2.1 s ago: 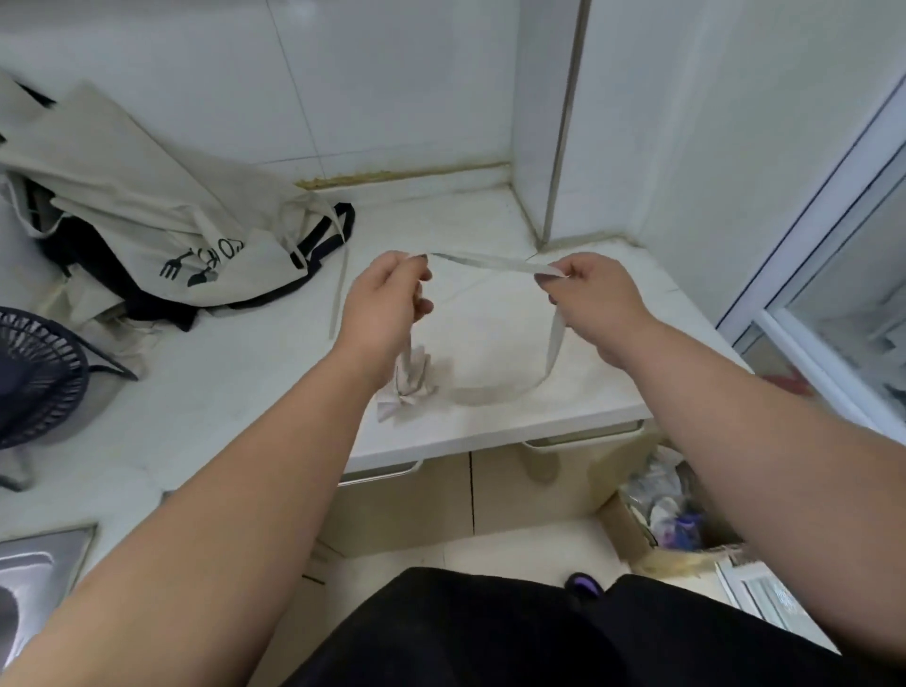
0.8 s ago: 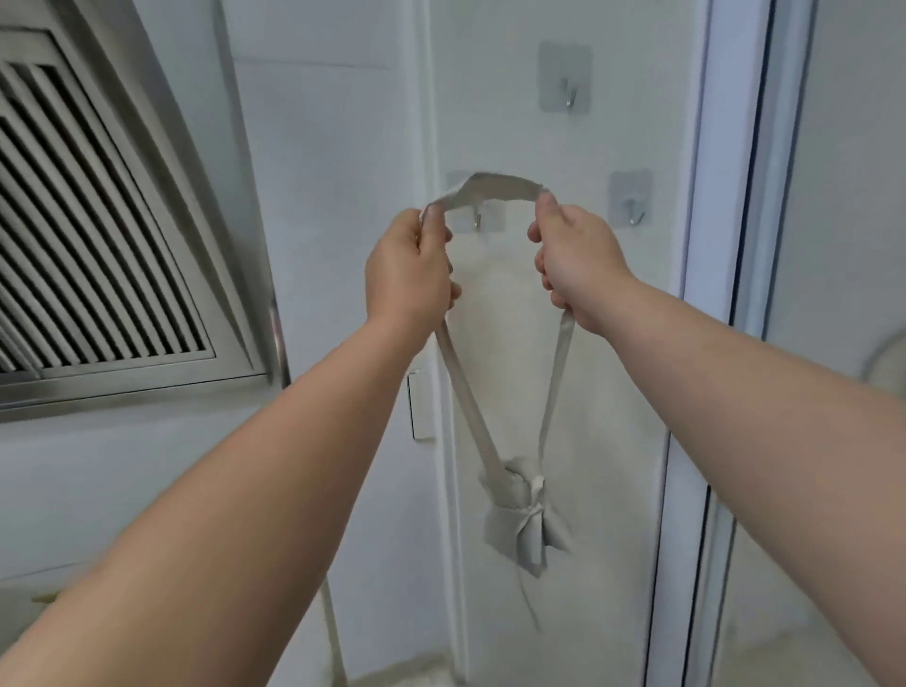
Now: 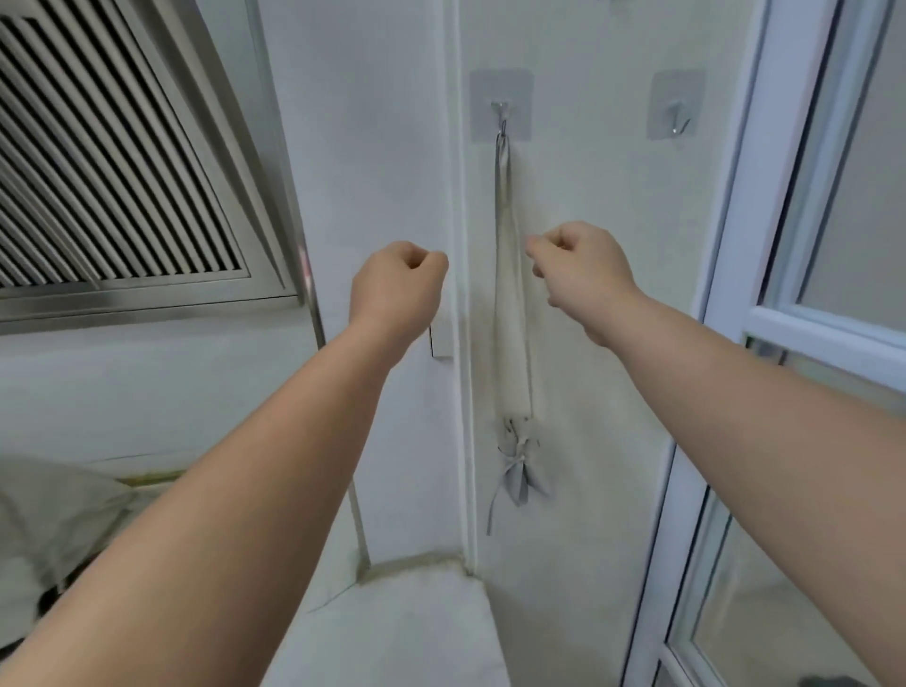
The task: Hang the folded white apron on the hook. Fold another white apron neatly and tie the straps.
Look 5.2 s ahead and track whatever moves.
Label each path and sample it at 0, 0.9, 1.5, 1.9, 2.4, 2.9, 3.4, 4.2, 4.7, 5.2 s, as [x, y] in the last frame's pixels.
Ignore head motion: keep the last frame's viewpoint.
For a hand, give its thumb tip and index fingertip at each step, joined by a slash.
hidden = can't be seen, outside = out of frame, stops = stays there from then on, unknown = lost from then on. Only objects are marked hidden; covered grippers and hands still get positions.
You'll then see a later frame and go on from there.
white apron with utensil print: [50, 531] [50, 531] [37, 549] [75, 559] [183, 554] [216, 668] outside outside outside outside
left hand: [432, 254]/[435, 270] outside outside outside outside outside outside unknown
right hand: [531, 236]/[535, 261] outside outside outside/[7, 563] outside outside outside unknown

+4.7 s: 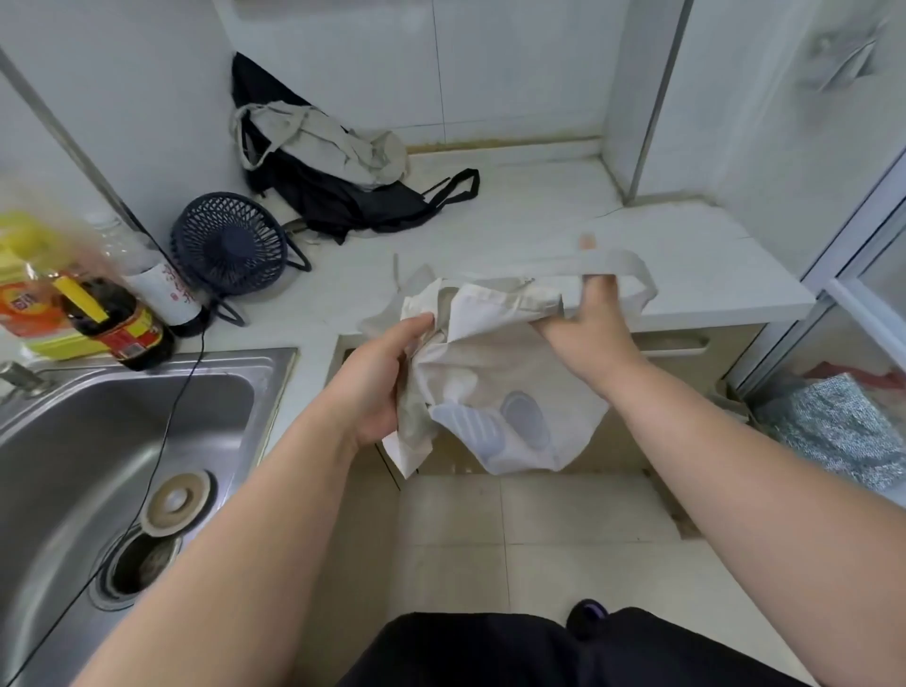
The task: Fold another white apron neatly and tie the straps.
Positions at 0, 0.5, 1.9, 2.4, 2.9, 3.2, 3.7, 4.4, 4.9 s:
white apron with utensil print: [495, 375] [545, 466] [528, 418] [521, 376] [535, 247] [545, 162] [511, 142] [498, 206] [484, 186]
left hand: [440, 320]/[464, 330] [512, 476]/[515, 466] [393, 329]/[397, 325] [395, 278]/[413, 260] [461, 96]/[440, 68] [469, 40]/outside [455, 62]/[444, 37] [467, 209]/[480, 198] [453, 181]/[458, 187]
right hand: [515, 301]/[563, 247] [594, 401]/[605, 429] [627, 317]/[626, 320] [634, 255]/[613, 248] [612, 89]/[601, 74] [593, 3]/outside [540, 41]/[550, 36] [499, 210]/[495, 212] [465, 197]/[452, 195]

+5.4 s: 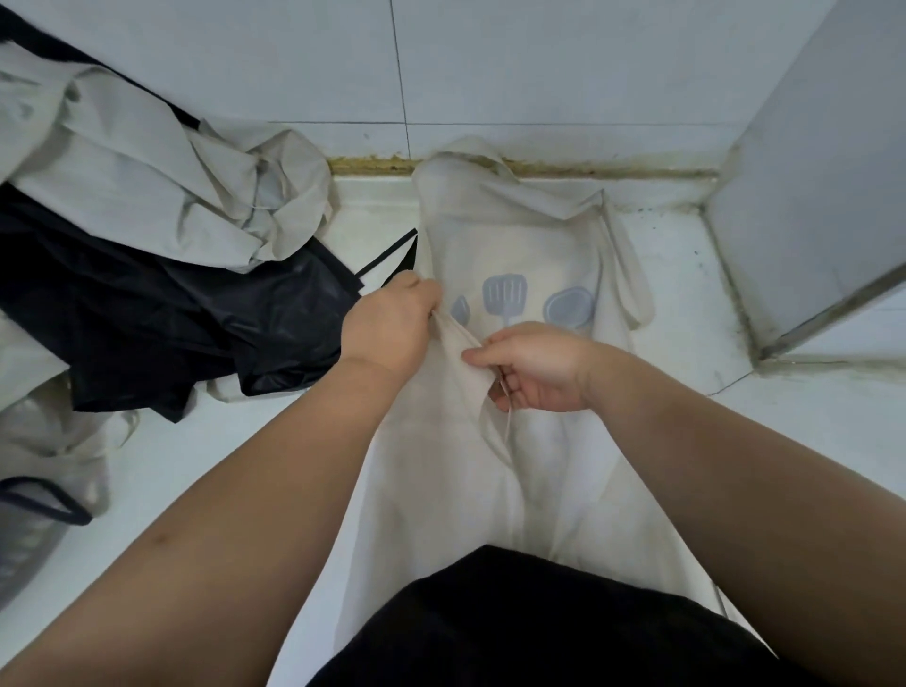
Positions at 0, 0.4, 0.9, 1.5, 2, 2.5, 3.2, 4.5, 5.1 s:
white apron with utensil print: [510, 397] [519, 416] [519, 411] [507, 425] [499, 428] [504, 495] [518, 610] [519, 653] [522, 676]
left hand: [414, 301]/[422, 299] [474, 347]/[470, 309] [465, 380]/[451, 315] [509, 416]/[484, 362] [502, 449]/[469, 409] [513, 614]/[458, 586] outside outside outside
right hand: [459, 361]/[474, 364] [526, 337]/[557, 343] [673, 328]/[716, 293] [509, 392]/[506, 357] [539, 413]/[532, 401] [538, 576]/[551, 550] outside outside outside

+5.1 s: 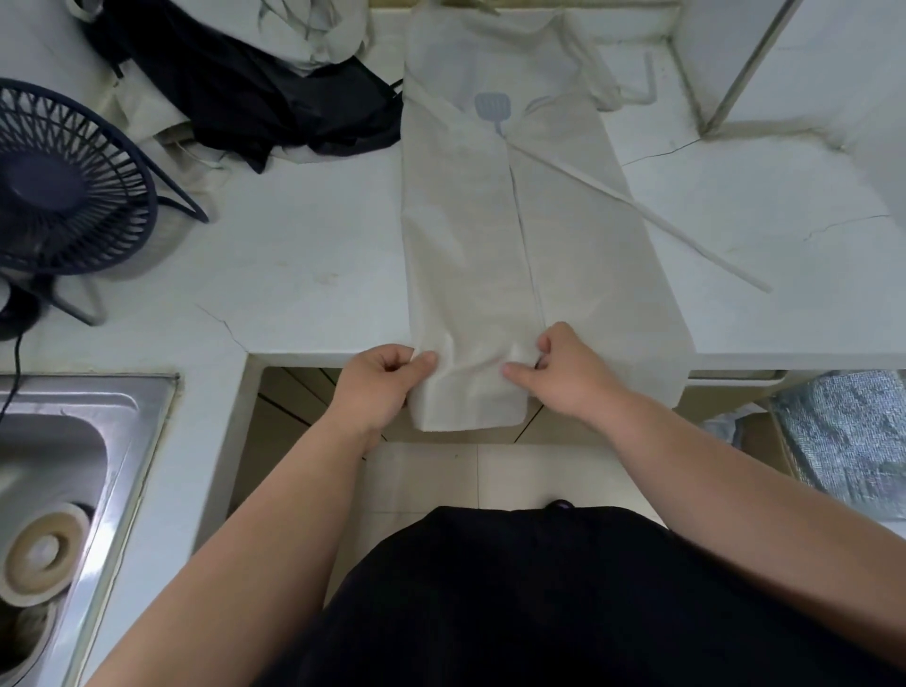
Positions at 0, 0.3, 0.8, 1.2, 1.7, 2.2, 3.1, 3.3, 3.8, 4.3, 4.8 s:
white apron with utensil print: [521, 227] [523, 232] [523, 228] [518, 231] [530, 218] [536, 228] [522, 226] [523, 219] [527, 183] [511, 172] [507, 166]
left hand: [435, 355]/[427, 377] [451, 373]/[441, 371] [450, 369]/[434, 354] [450, 366]/[384, 318] [554, 339]/[545, 321] [531, 331]/[539, 320] [468, 276]/[462, 254] [481, 235]/[480, 218] [520, 169]/[521, 152] [509, 133]/[485, 160] [372, 121]/[356, 118]
right hand: [502, 361]/[535, 355] [528, 354]/[559, 349] [549, 355]/[558, 370] [575, 341]/[584, 327] [670, 356]/[681, 347] [642, 369]/[655, 382] [601, 252]/[608, 240] [610, 212]/[611, 203] [596, 147]/[590, 144] [535, 170]/[550, 141] [529, 132]/[531, 89]

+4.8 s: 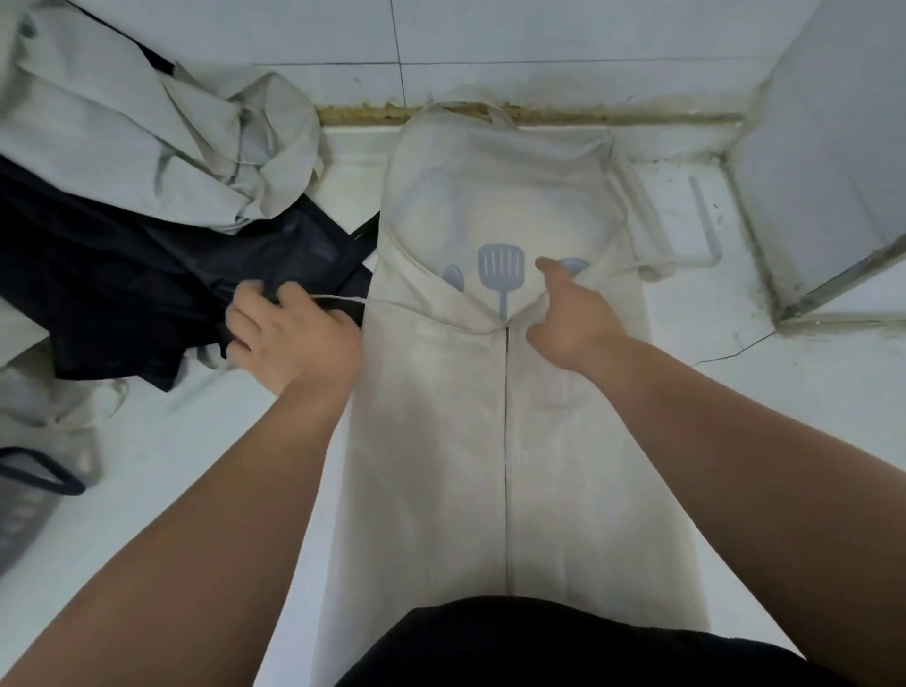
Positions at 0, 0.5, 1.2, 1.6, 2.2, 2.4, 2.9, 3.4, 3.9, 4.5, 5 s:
white apron with utensil print: [505, 375] [504, 373] [503, 370] [504, 385] [513, 482] [510, 501] [512, 501] [513, 546] [521, 573] [523, 595] [514, 558]
left hand: [317, 324]/[298, 310] [480, 364]/[473, 316] [389, 322]/[374, 298] [418, 370]/[397, 311] [473, 596]/[413, 523] [456, 570]/[414, 501] [463, 618]/[416, 533] outside outside outside outside
right hand: [536, 324]/[538, 256] [555, 292]/[546, 281] [652, 343]/[675, 326] [601, 384]/[598, 344] [570, 587]/[611, 500] [575, 572]/[606, 495] [562, 609]/[595, 538] [537, 677]/[534, 631] outside outside outside/[736, 649]

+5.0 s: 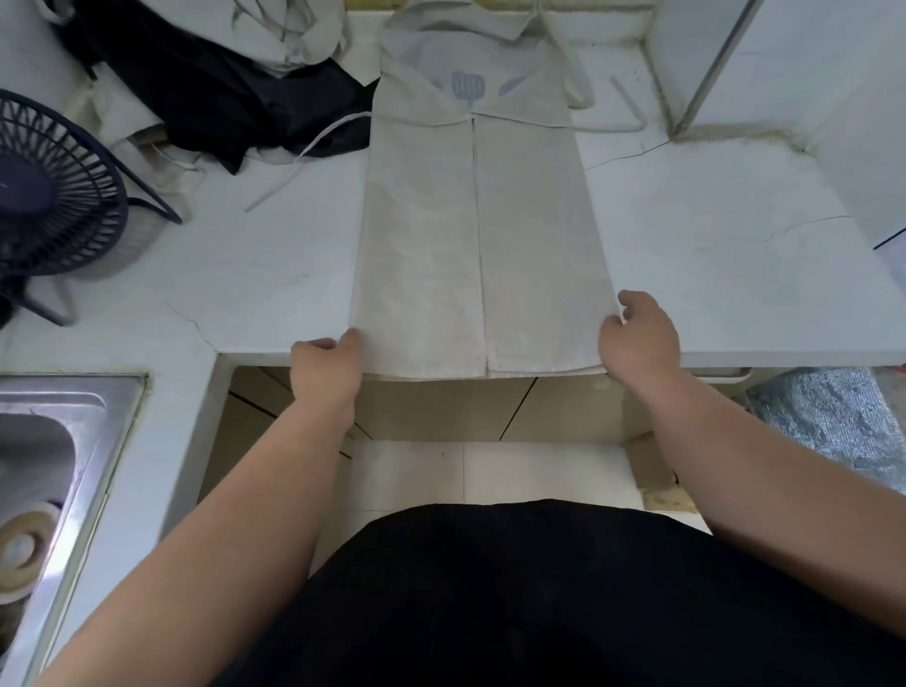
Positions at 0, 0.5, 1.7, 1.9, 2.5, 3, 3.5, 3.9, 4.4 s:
white apron with utensil print: [477, 198] [481, 207] [472, 167] [472, 166] [470, 169] [471, 164] [470, 166] [470, 156] [469, 153]
left hand: [348, 333]/[341, 349] [341, 336]/[358, 345] [339, 265]/[335, 302] [342, 261]/[340, 292] [356, 269]/[323, 266] [361, 266]/[358, 266] [339, 275]/[365, 272] [359, 274]/[365, 276] [360, 266]/[350, 283]
right hand: [615, 316]/[625, 291] [601, 354]/[618, 343] [590, 270]/[601, 291] [590, 270]/[603, 296] [593, 285]/[629, 278] [599, 293]/[597, 274] [603, 304]/[594, 295] [588, 308]/[573, 293] [585, 275]/[599, 283]

